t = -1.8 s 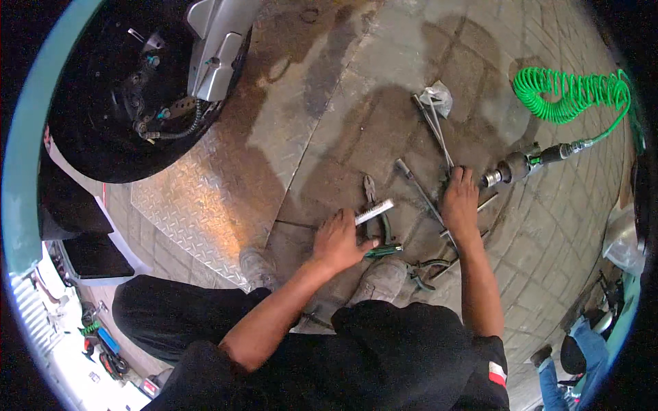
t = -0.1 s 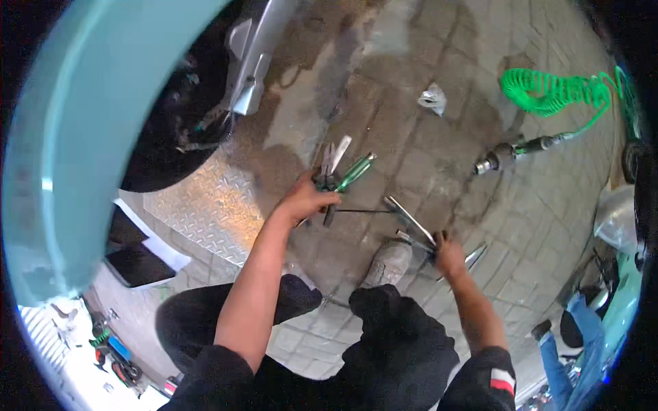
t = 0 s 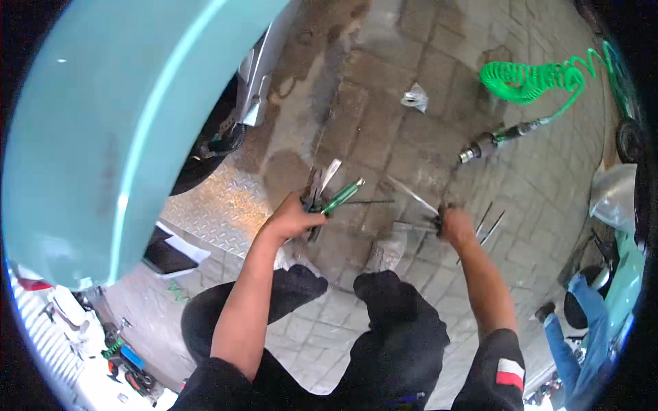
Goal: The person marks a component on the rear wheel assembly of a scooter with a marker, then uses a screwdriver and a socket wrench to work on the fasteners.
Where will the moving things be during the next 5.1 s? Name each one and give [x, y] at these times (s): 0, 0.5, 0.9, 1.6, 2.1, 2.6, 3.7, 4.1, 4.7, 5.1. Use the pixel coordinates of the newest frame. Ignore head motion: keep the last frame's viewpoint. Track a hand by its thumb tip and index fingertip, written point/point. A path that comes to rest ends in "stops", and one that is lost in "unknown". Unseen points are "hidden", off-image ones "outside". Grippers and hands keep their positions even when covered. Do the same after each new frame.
white paint marker: [329, 174] outside [95, 362] [25, 220] [39, 88] hidden [138, 135] [139, 121] [88, 141] [56, 107]
white and teal marker cap: hidden hidden hidden hidden hidden hidden hidden hidden [96, 118] [64, 87]
green-handled pliers: [314, 192] outside [95, 380] hidden hidden hidden hidden hidden [135, 103] [135, 103]
green-handled screwdriver: [340, 197] outside [97, 373] [19, 229] hidden hidden [97, 107] [135, 125] stops
bunch of T-handle socket wrenches: [432, 211] [468, 380] outside [90, 310] [39, 201] [27, 177] [139, 153] [133, 150] [112, 134] [112, 134]
left hand: [325, 222]/[317, 202] outside/[219, 410] [112, 392]/[105, 372] [25, 247]/[27, 224] unknown
right hand: [443, 224]/[442, 214] [464, 410]/[475, 381] outside [84, 332]/[102, 328] [31, 226]/[45, 229] unknown

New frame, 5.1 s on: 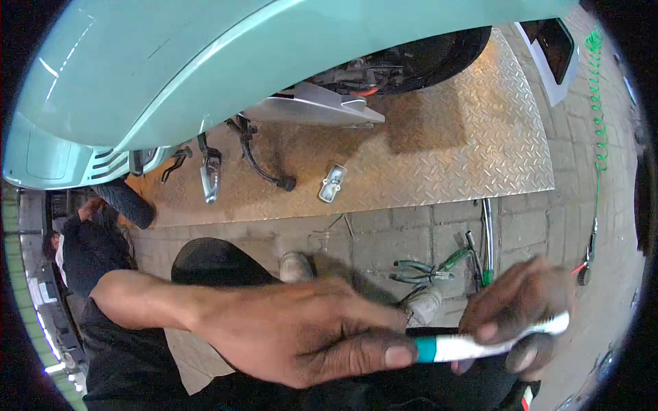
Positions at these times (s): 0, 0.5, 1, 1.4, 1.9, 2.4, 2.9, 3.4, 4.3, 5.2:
white paint marker: [483, 342] [434, 112] [414, 93] [414, 87] [456, 85] [446, 85] stops
white and teal marker cap: [411, 350] [345, 274] [316, 265] [309, 268] [304, 271] [304, 267] [300, 259] [302, 255] stops
left hand: [392, 345]/[370, 345] [349, 298]/[327, 267] [315, 283]/[314, 252] [310, 286]/[305, 259] [308, 287]/[297, 264] [305, 287]/[301, 259] [298, 278]/[304, 251] [304, 275]/[304, 246] [301, 274]/[301, 244] [301, 270]/[296, 243]
right hand: [570, 318]/[541, 276] [413, 113]/[417, 105] [395, 91]/[400, 74] [394, 81]/[398, 71] [439, 78]/[436, 72] [428, 79]/[427, 69] [441, 69]/[433, 67] stops

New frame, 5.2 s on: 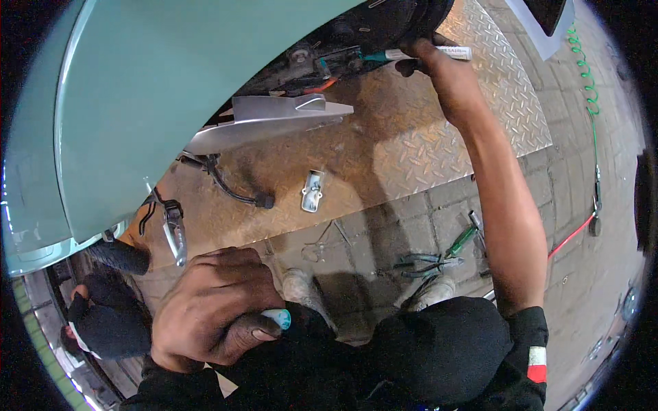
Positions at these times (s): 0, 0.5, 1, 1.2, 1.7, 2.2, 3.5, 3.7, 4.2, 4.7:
white paint marker: [422, 53] [429, 58] [419, 67] [428, 66] [426, 67] [426, 66] [503, 256] [414, 209] [405, 223] [405, 217]
white and teal marker cap: [279, 320] [282, 315] [280, 318] [274, 321] [270, 319] [273, 314] [411, 259] [404, 178] [399, 186] [396, 193]
left hand: [284, 342]/[274, 308] [285, 343]/[280, 306] [284, 346]/[277, 310] [280, 348]/[272, 313] [280, 347]/[273, 311] [284, 340]/[272, 301] [430, 262]/[420, 251] [336, 149]/[343, 100] [302, 125]/[295, 95] [303, 76]/[271, 57]
right hand: [410, 40]/[401, 39] [412, 49]/[405, 45] [392, 65]/[393, 52] [401, 61]/[399, 52] [404, 59]/[400, 54] [409, 58]/[406, 59] [490, 301]/[497, 290] [428, 235]/[424, 221] [404, 209]/[397, 200] [309, 192]/[310, 184]

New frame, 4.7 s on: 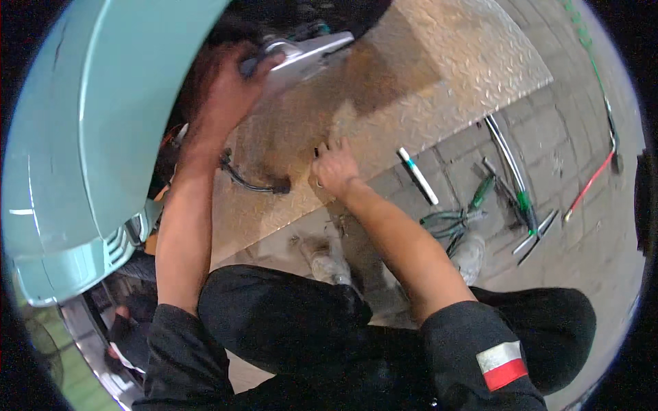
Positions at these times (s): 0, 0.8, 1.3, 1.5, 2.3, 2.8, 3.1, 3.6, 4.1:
left hand: [283, 56]/[254, 47] [257, 44]/[236, 33] [288, 72]/[268, 58] [296, 95]/[283, 57] [299, 112]/[294, 103] [447, 133]/[440, 110] [521, 96]/[513, 80] outside outside/[306, 5]
right hand: [323, 169]/[323, 162] [326, 166]/[327, 161] [326, 172]/[327, 169] [334, 178]/[333, 171] [501, 121]/[491, 113] [551, 96]/[554, 86] [541, 61]/[555, 59] [536, 65]/[548, 63] [537, 71]/[550, 69]

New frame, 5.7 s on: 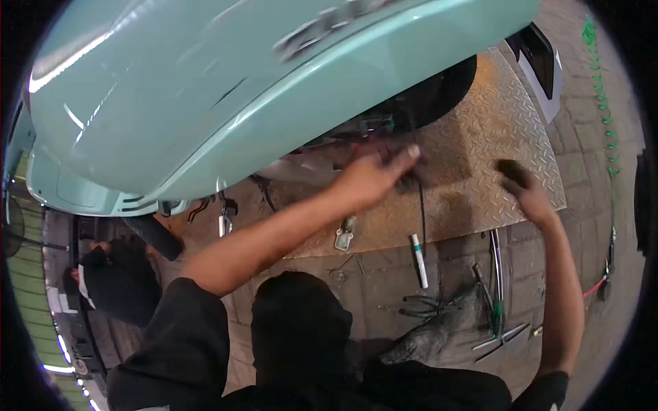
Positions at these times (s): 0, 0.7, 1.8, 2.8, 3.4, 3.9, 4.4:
black cable tie: [422, 195] [344, 193] [360, 161] [343, 145] [339, 147] [339, 150] [344, 150]
left hand: [430, 165]/[429, 165] [318, 174]/[320, 159] [328, 139]/[326, 105] [337, 139]/[324, 105] [326, 130]/[331, 105] [334, 134]/[327, 107] [334, 134]/[329, 111]
right hand: [528, 181]/[527, 163] [368, 139]/[359, 137] [377, 182]/[379, 184] [343, 144]/[349, 144] [350, 148]/[345, 143] [348, 144]/[351, 153] [344, 130]/[356, 128]

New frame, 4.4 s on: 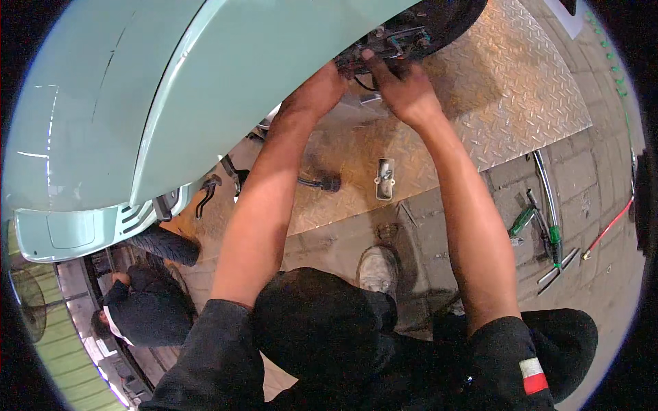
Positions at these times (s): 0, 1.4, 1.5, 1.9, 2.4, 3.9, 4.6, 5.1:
black cable tie: [364, 85] [368, 88] [368, 92] [370, 102] [370, 110] [370, 126] [365, 137] [371, 132]
small thin metal tool: hidden hidden hidden hidden [404, 85] [362, 80] [352, 93] [358, 90]
left hand: [346, 71]/[333, 47] [354, 62]/[341, 35] [357, 56]/[342, 27] [351, 66]/[333, 31] [352, 65]/[333, 34] [335, 72]/[323, 44] [332, 78]/[324, 40] [336, 82]/[335, 58]
right hand: [364, 58]/[371, 59] [380, 87]/[371, 101] [369, 47]/[358, 67] [429, 174]/[430, 175] [377, 78]/[367, 82] [376, 65]/[365, 70] [368, 65]/[354, 74] [374, 64]/[357, 64]

